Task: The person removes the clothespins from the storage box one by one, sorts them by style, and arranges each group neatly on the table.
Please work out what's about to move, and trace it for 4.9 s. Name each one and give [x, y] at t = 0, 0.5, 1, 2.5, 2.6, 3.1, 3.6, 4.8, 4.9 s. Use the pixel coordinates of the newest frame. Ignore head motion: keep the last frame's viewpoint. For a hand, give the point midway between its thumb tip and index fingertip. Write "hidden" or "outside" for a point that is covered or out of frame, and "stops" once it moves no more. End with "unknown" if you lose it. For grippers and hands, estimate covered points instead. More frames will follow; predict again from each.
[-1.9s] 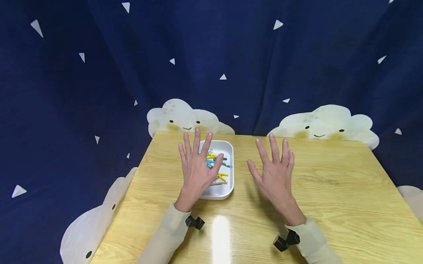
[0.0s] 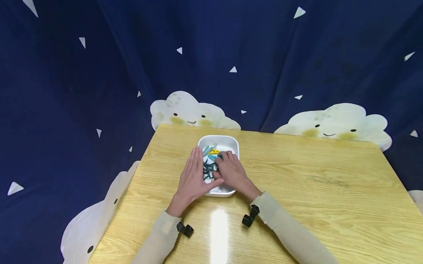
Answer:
dark green plant clip: hidden [214, 167] [214, 167] [215, 169] [215, 169] [215, 167] [214, 163] [245, 144] [248, 143]
right hand: [217, 167] [214, 166] [215, 167] [216, 171] [216, 171] [216, 171] [216, 165] [246, 145] [249, 145]

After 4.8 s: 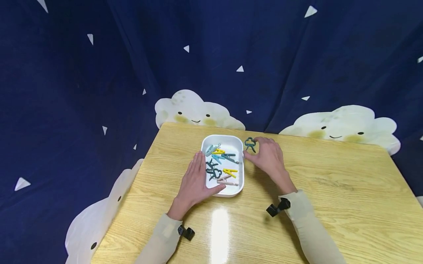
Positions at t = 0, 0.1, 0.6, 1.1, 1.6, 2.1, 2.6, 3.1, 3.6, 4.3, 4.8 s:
dark green plant clip: [250, 144] [253, 144] [258, 146] stops
right hand: [251, 146] [254, 145] [260, 147] [261, 150] [260, 149] [259, 148] stops

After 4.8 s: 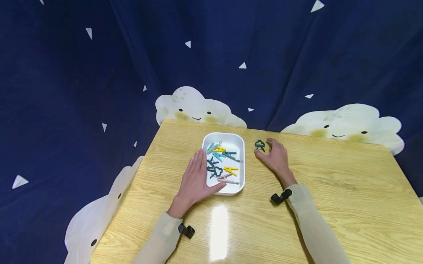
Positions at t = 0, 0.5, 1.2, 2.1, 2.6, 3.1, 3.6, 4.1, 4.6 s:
right hand: [263, 145] [263, 145] [247, 148] [219, 166] [223, 175] [218, 180] stops

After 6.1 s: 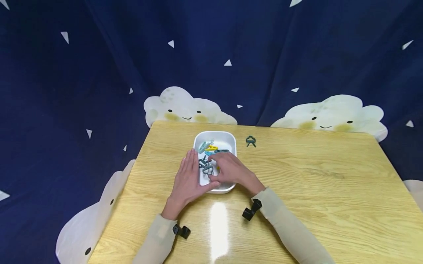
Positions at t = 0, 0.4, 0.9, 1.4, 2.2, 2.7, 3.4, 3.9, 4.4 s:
dark green plant clip: [208, 169] [216, 163] [228, 156] [239, 152] [255, 146] [262, 143] stops
right hand: [211, 168] [219, 161] [231, 155] [242, 152] [258, 144] [265, 142] stops

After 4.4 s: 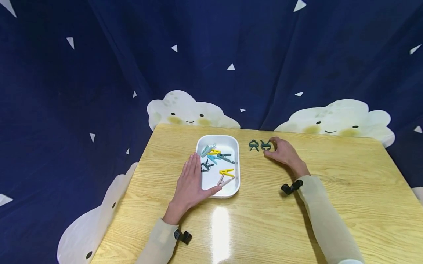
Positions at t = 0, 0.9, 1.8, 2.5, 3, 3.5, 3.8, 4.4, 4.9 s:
right hand: [269, 146] [269, 145] [269, 149] [239, 152] [214, 161] [211, 162] [216, 168] [211, 171] [213, 172]

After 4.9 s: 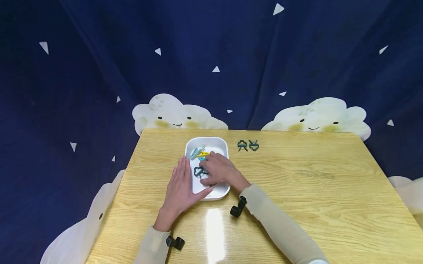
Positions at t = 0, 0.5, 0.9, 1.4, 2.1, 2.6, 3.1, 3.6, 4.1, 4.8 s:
dark green plant clip: [200, 172] [201, 172] [199, 168] [200, 162] [214, 151] [230, 143] [244, 141] [254, 141] [261, 142] [265, 144]
right hand: [203, 174] [205, 175] [202, 171] [203, 165] [217, 154] [233, 145] [247, 142] [256, 144] [263, 144] [267, 146]

